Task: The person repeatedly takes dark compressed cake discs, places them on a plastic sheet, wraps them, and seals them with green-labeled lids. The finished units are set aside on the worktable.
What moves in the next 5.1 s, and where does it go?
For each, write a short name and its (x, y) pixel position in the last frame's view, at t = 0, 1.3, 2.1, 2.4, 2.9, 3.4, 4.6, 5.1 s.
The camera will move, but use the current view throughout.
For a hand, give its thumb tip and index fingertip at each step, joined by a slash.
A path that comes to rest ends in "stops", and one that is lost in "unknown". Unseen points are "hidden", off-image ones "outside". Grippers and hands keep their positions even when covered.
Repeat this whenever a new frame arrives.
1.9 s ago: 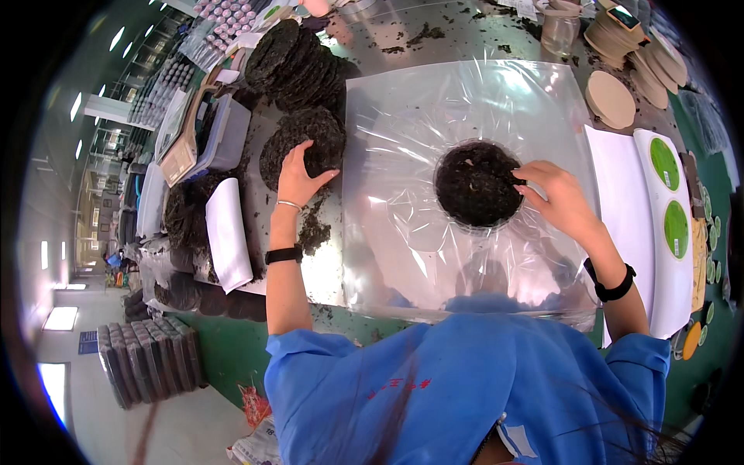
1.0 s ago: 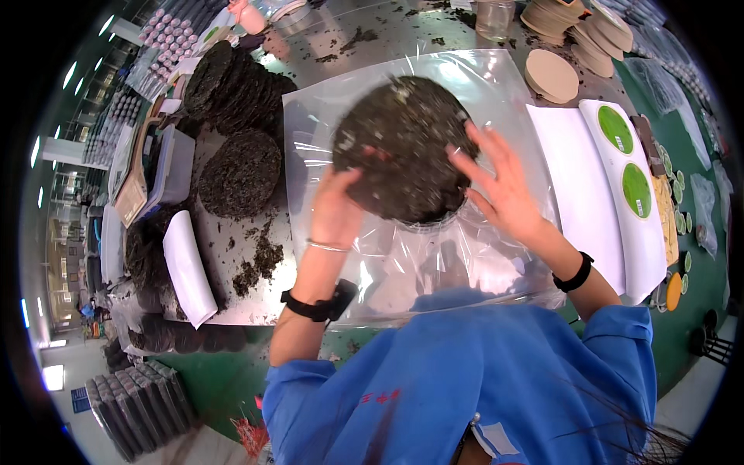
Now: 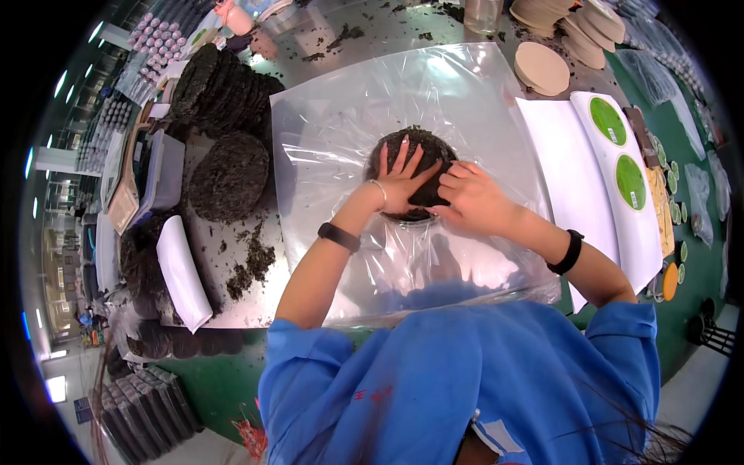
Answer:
dark compressed cake disc: (413, 173) (419, 183) (421, 191) (416, 197) (417, 193) (415, 191) (418, 192) (418, 197)
clear plastic sheet: (412, 186) (412, 151) (432, 154) (430, 157) (419, 191) (419, 189) (421, 188) (418, 197)
round green label: (630, 181) (630, 181) (630, 181) (630, 181) (630, 181) (630, 181) (705, 195) (422, 177)
left hand: (416, 213)/(437, 165) (388, 177)/(343, 151) (405, 185)/(387, 145) (430, 156)/(437, 140) (413, 197)/(421, 163) (415, 182)/(416, 167) (416, 189)/(418, 178) (421, 191)/(409, 172)
right hand: (435, 208)/(442, 195) (432, 205)/(443, 209) (432, 191)/(441, 188) (427, 198)/(436, 181) (427, 206)/(427, 196) (428, 209)/(440, 188) (709, 204)/(707, 195) (441, 207)/(421, 192)

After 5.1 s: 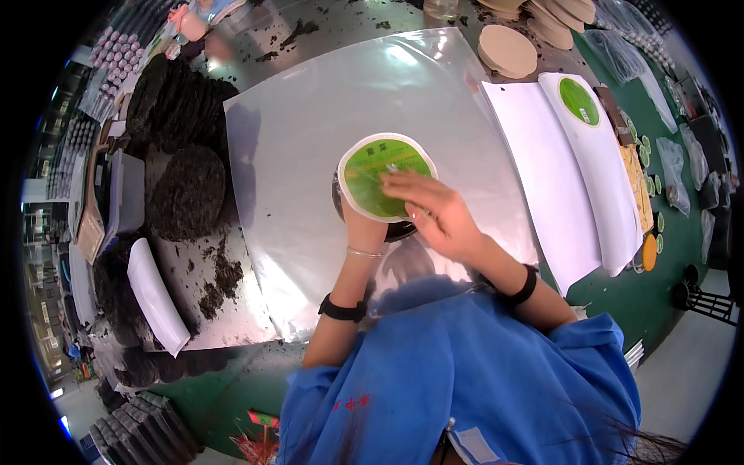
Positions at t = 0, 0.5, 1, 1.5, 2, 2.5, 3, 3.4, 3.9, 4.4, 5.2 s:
dark compressed cake disc: (384, 195) (387, 189) (386, 189) (408, 178) hidden hidden hidden hidden hidden hidden hidden
clear plastic sheet: (384, 195) (387, 189) (386, 189) (408, 178) hidden hidden hidden hidden hidden hidden hidden
round green label: (386, 177) (382, 184) (384, 187) (411, 172) (661, 118) hidden hidden hidden hidden hidden hidden
silver ring mold: (384, 197) (384, 197) (384, 197) (389, 188) (394, 180) (467, 288) (405, 207) (359, 161) stops
clear plastic sheet: hidden hidden hidden hidden (396, 207) (379, 197) (385, 186) (376, 177) (372, 182) stops
tan cardboard disc: (508, 49) (508, 49) (508, 49) (508, 49) (508, 49) (508, 49) (508, 49) (508, 49) (506, 49) (360, 151) (362, 156)
dark compressed cake disc: hidden hidden hidden hidden hidden hidden hidden (186, 193) (186, 193) (209, 132) (376, 78)
left hand: (387, 188)/(373, 169) (337, 183)/(331, 165) (333, 174)/(341, 162) (336, 184)/(339, 174) (414, 235)/(409, 224) (442, 362)/(421, 342) (430, 264)/(428, 243) (396, 243)/(384, 200) (231, 193)/(202, 176) (213, 171)/(190, 151) (237, 190)/(231, 184)
right hand: (409, 206)/(386, 191) (358, 198)/(350, 160) (392, 181)/(407, 137) (434, 156)/(438, 113) (486, 270)/(464, 220) (469, 263)/(446, 242) (423, 130)/(395, 107) (470, 246)/(454, 236) (512, 67)/(514, 58) (392, 176)/(394, 168) (434, 84)/(416, 61)

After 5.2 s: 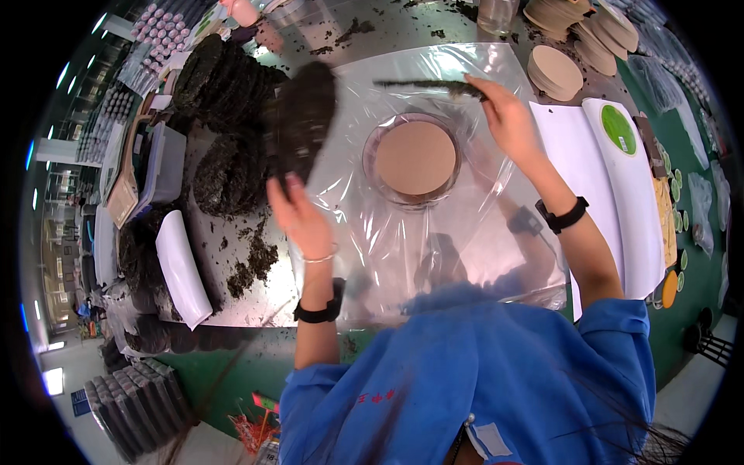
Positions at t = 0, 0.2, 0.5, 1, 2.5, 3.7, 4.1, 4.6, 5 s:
clear plastic sheet: (416, 184) (416, 184) (416, 184) (416, 184) (416, 184) (435, 181) (434, 164) (444, 143) (459, 152)
dark compressed cake disc: (430, 86) (435, 87) (409, 155) (407, 159) hidden hidden hidden hidden hidden
dark compressed cake disc: (301, 126) (254, 157) (289, 149) (289, 149) (445, 173) (436, 168) (442, 165) (447, 173) (448, 179)
left hand: (286, 176)/(279, 170) (296, 176)/(232, 175) (408, 195)/(391, 166) (410, 197)/(404, 172) (467, 215)/(476, 147) (434, 196)/(469, 158) (457, 320)/(481, 283) (438, 170)/(379, 135) (455, 174)/(453, 137)
right hand: (484, 98)/(469, 74) (479, 102)/(476, 88) (449, 152)/(457, 116) (432, 170)/(432, 162) (492, 208)/(475, 174) (482, 293)/(473, 250) (430, 212)/(448, 201) (449, 202)/(461, 210) (480, 171)/(500, 137)

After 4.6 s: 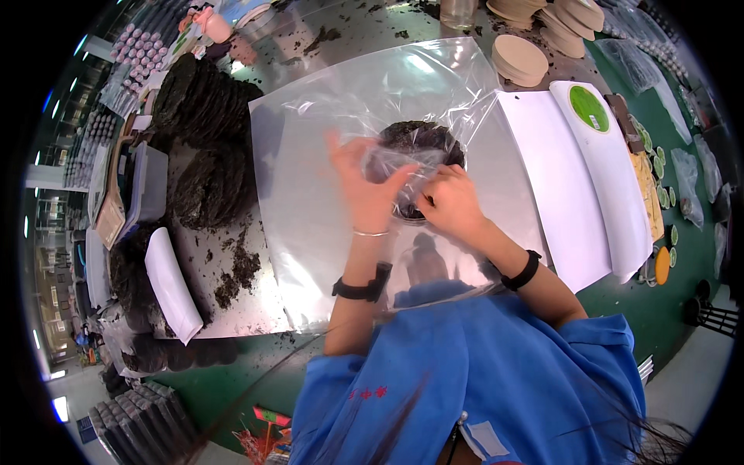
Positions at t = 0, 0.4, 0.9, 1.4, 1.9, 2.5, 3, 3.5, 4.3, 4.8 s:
clear plastic sheet: (413, 139) (429, 147) (413, 148) (420, 170) (422, 173) (414, 176) (417, 176) (413, 182) (417, 178) (420, 179)
round green label: (588, 108) (588, 108) (588, 108) (588, 108) (588, 108) (588, 109) (478, 85) (416, 164) (413, 174) (428, 175)
left hand: (404, 165)/(344, 136) (426, 168)/(420, 133) (408, 138)/(403, 114) (413, 175)/(415, 152) (420, 165)/(422, 157) (416, 174)/(424, 162) (418, 171)/(412, 151) (421, 164)/(410, 145) (381, 160)/(369, 150) (361, 167)/(378, 160)
right hand: (420, 196)/(433, 203) (446, 162)/(464, 126) (421, 179)/(432, 165) (426, 180)/(427, 172) (427, 203)/(435, 182) (565, 119)/(574, 113) (500, 151)/(488, 124) (429, 159)/(416, 132) (403, 184)/(405, 141) (447, 151)/(453, 133)

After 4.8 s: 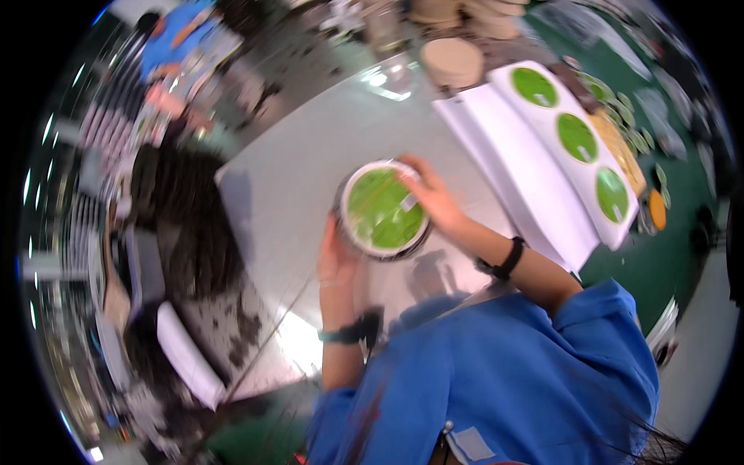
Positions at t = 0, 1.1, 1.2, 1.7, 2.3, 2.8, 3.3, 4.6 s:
silver ring mold: hidden (365, 221) (371, 243) (333, 193) (333, 193) (333, 193) (333, 193) (367, 211)
clear plastic sheet: hidden (390, 210) (383, 214) (357, 215) (362, 219) stops
tan cardboard disc: (452, 58) (452, 58) (452, 58) (452, 58) (449, 59) (440, 62) (325, 194) hidden
dark compressed cake disc: hidden hidden hidden (199, 263) (199, 263) (204, 260) (301, 182) (372, 208)
left hand: (324, 217)/(340, 205) (398, 266)/(387, 263) (400, 284)/(386, 279) (429, 318)/(423, 257) (238, 251)/(208, 248) (184, 280)/(177, 273) (286, 203)/(272, 196) (193, 286)/(182, 268)
right hand: (397, 179)/(401, 159) (458, 271)/(445, 252) (451, 255)/(448, 245) (433, 252)/(413, 244) (451, 70)/(453, 59) (440, 60)/(440, 55) (357, 205)/(351, 193) (391, 213)/(369, 193)

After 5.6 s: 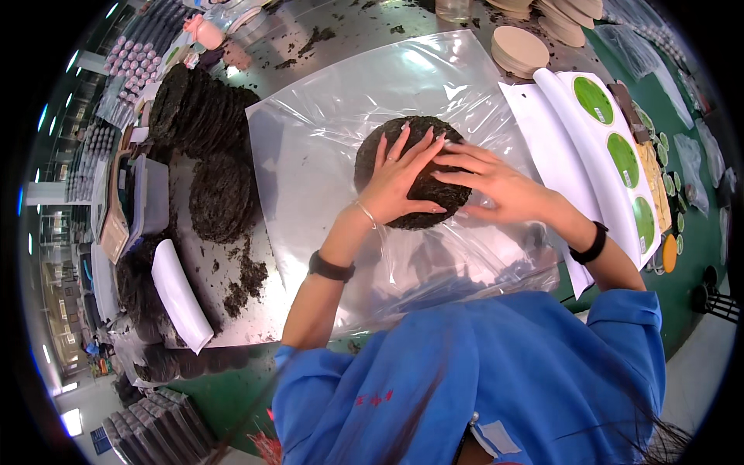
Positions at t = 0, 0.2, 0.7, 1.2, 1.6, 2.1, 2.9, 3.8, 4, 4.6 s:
clear plastic sheet: (405, 186) (405, 186) (405, 186) (405, 181) (402, 146) (404, 139) (436, 138) (412, 151) (423, 184) (416, 181)
left hand: (438, 210)/(443, 141) (437, 206)/(445, 147) (433, 205)/(436, 153) (413, 247)/(428, 225) (457, 303)/(462, 275) (357, 178)/(308, 168) (425, 169)/(380, 142) (407, 152)/(406, 133) (406, 176)/(415, 170) (416, 172)/(417, 154)
right hand: (466, 203)/(440, 175) (471, 199)/(453, 183) (446, 199)/(447, 190) (488, 282)/(469, 254) (403, 194)/(417, 188) (412, 195)/(432, 200) (425, 195)/(437, 199) (418, 185)/(431, 176) (417, 188)/(428, 170) (427, 186)/(423, 158)

